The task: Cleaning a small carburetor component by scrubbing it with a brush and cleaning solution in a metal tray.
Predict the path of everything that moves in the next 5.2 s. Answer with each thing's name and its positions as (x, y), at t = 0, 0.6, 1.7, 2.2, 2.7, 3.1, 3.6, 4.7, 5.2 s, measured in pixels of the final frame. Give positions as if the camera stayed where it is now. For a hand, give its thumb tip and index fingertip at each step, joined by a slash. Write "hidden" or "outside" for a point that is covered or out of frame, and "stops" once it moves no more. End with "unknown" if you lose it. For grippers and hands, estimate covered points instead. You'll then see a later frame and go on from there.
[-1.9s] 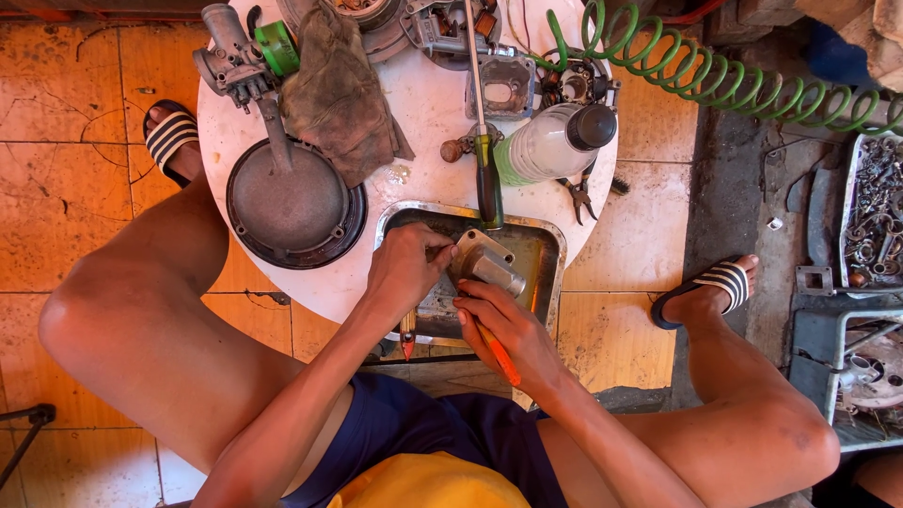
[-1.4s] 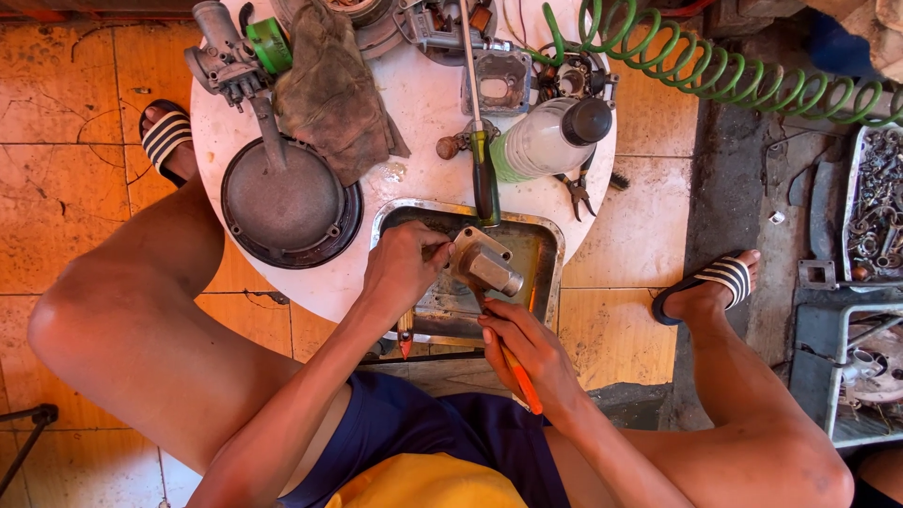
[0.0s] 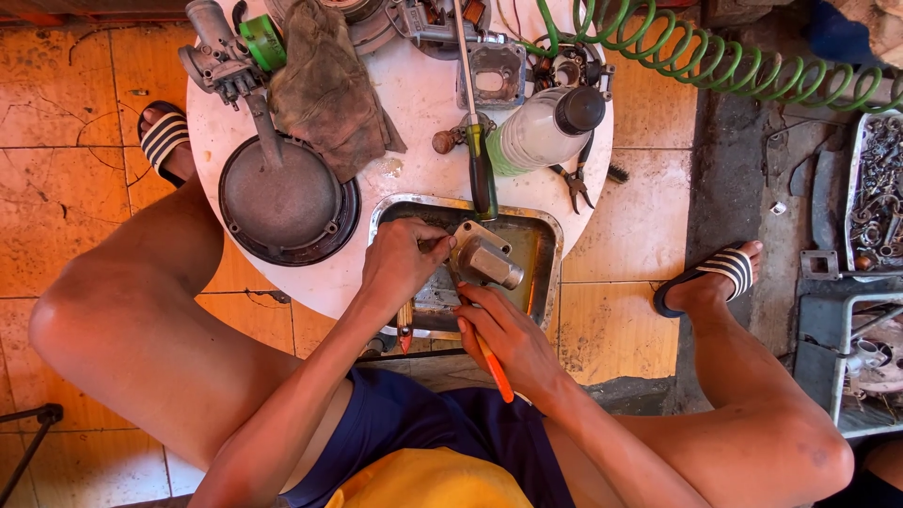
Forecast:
orange-handled paintbrush: (484, 349) (545, 335) (485, 347) (516, 351) (504, 353) (480, 345) (480, 346) (510, 353) (479, 344)
right hand: (462, 316)/(454, 311) (529, 306)/(518, 316) (461, 314)/(453, 308) (493, 316)/(486, 313) (481, 323)/(477, 325) (461, 313)/(453, 308) (458, 314)/(452, 307) (487, 325)/(483, 324) (460, 309)/(453, 304)

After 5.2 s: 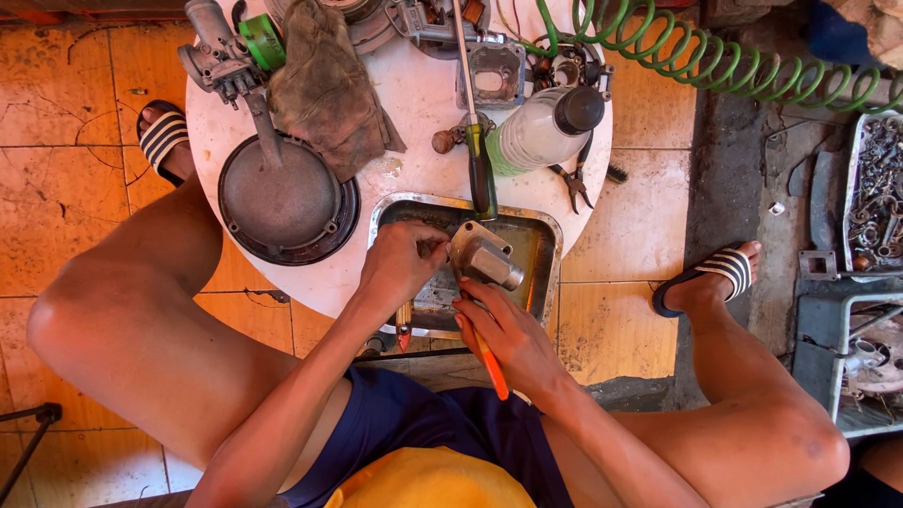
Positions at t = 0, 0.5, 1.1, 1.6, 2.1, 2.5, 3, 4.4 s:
small metal carburetor cover: (485, 257) (467, 253) (471, 259) (471, 259) (479, 258) stops
orange-handled paintbrush: (481, 343) (499, 258) (505, 242) (509, 246) (522, 235) (555, 233) (591, 261) (586, 235)
left hand: (442, 249)/(447, 243) (444, 249)/(451, 241) (445, 247)/(454, 238) (445, 249)/(452, 240) (445, 250)/(452, 240) (445, 250)/(450, 242) (447, 250)/(450, 241) (459, 252)/(456, 227)
right hand: (462, 308)/(455, 303) (472, 238)/(470, 241) (476, 221)/(473, 229) (475, 231)/(476, 236) (485, 227)/(488, 236) (522, 221)/(520, 235) (558, 236)/(541, 256) (549, 218)/(536, 229)

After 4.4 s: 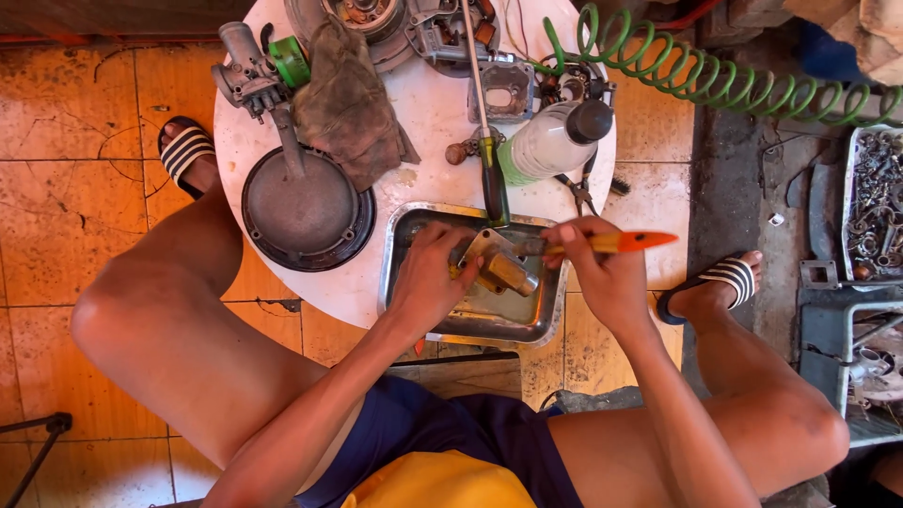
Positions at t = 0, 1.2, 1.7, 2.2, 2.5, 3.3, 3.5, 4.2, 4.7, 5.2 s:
orange-handled paintbrush: (600, 243) (574, 286) (602, 298) (586, 321) (614, 311) (592, 308) (593, 314) (566, 301) stops
left hand: (476, 260)/(473, 236) (497, 278)/(509, 254) (498, 276)/(505, 253) (500, 274)/(504, 251) (499, 274)/(505, 251) (497, 277)/(505, 251) (491, 277)/(502, 253) (492, 277)/(500, 256) (488, 282)/(493, 254) (476, 291)/(485, 245)
right hand: (564, 227)/(551, 237) (550, 274)/(547, 272) (584, 268)/(559, 275) (564, 288)/(541, 296) (599, 278)/(566, 287) (572, 275)/(547, 285) (568, 284)/(546, 292) (536, 274)/(526, 295) (524, 271)/(524, 297) (540, 289)/(541, 303)

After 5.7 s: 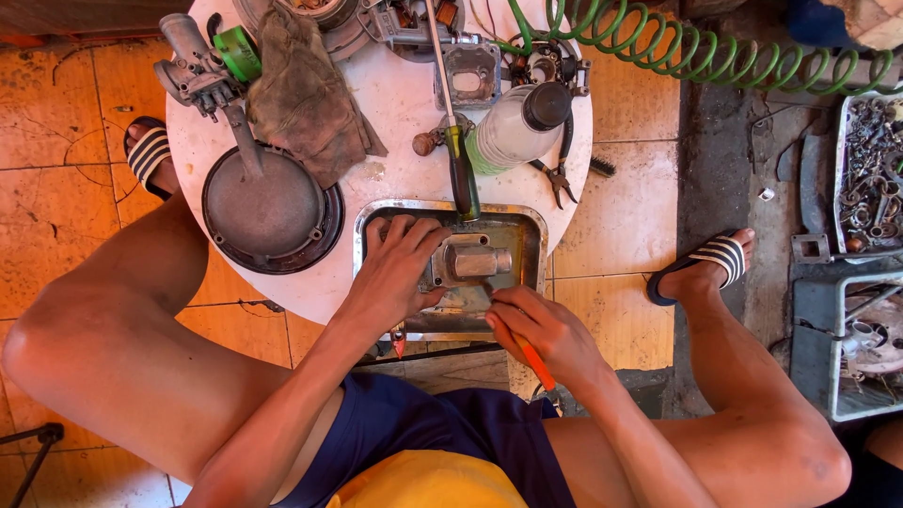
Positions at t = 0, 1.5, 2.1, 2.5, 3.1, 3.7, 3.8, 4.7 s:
orange-handled paintbrush: (521, 343) (539, 343) (529, 333) (544, 305) (539, 347) (516, 347) (514, 353) (504, 350)
right hand: (495, 311)/(487, 311) (507, 307)/(503, 303) (498, 305)/(493, 300) (518, 282)/(509, 291) (512, 310)/(502, 305) (488, 309)/(480, 307) (486, 321)/(478, 315) (478, 325)/(474, 315)

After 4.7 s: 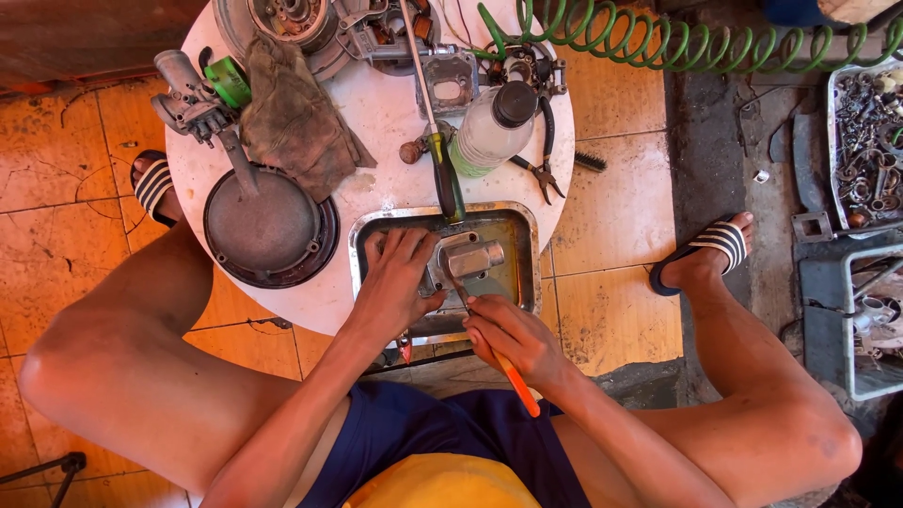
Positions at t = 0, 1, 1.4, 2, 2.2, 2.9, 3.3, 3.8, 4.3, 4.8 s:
orange-handled paintbrush: (495, 350) (536, 298) (537, 301) (504, 283) (493, 273) (546, 251) (560, 253) (512, 230) (482, 227) (497, 224)
left hand: (443, 294)/(438, 241) (456, 296)/(436, 246) (459, 296)/(431, 254) (458, 302)/(432, 262) (459, 300)/(431, 265) (455, 305)/(439, 253) stops
right hand: (468, 327)/(464, 318) (513, 276)/(505, 289) (501, 273)/(490, 288) (464, 261)/(477, 289) (451, 248)/(467, 276) (526, 252)/(525, 257) (529, 227)/(512, 251) (483, 214)/(476, 243) (453, 209)/(466, 242) (463, 203)/(482, 238)

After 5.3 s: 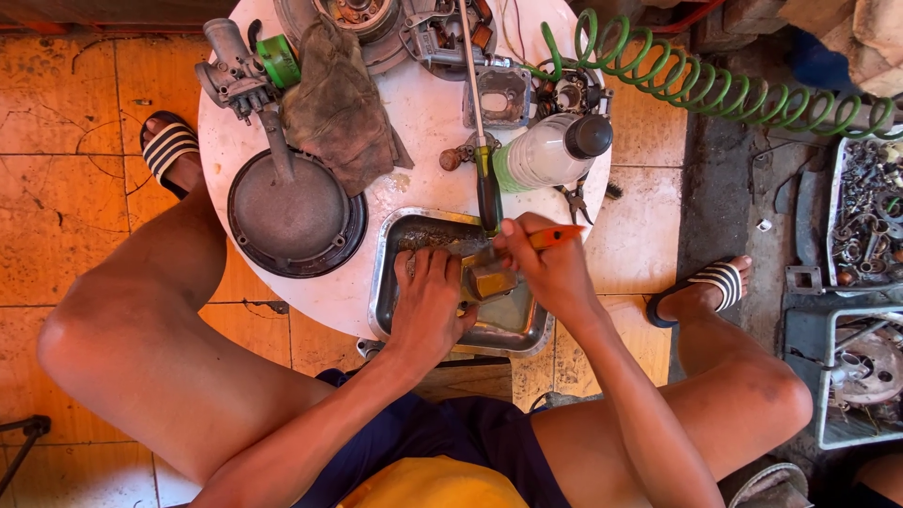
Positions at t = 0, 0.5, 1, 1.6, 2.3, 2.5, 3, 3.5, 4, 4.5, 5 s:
small metal carburetor cover: (488, 278) (469, 282) (463, 282) (484, 274) (488, 272) (488, 272) (482, 283) (492, 291) (489, 282) (488, 271) (483, 265)
orange-handled paintbrush: (531, 241) (500, 261) (492, 271) (577, 259) (537, 297) (532, 298) (526, 287) (531, 307) (552, 301) (557, 305) (571, 321)
left hand: (470, 310)/(456, 263) (472, 306)/(448, 266) (469, 306)/(447, 270) (469, 313)/(445, 256) (474, 308)/(455, 253) (475, 312)/(453, 259) (469, 329)/(444, 302) (465, 308)/(503, 265) (470, 296)/(475, 257) (474, 294)/(465, 255) (474, 284)/(468, 253)
right hand: (497, 221)/(504, 257) (473, 241)/(487, 276) (466, 256)/(485, 282) (549, 233)/(530, 252) (511, 292)/(530, 279) (511, 289)/(519, 281) (518, 294)/(499, 257) (519, 325)/(522, 293) (523, 285)/(525, 268) (533, 291)/(535, 283) (549, 287)/(542, 313)

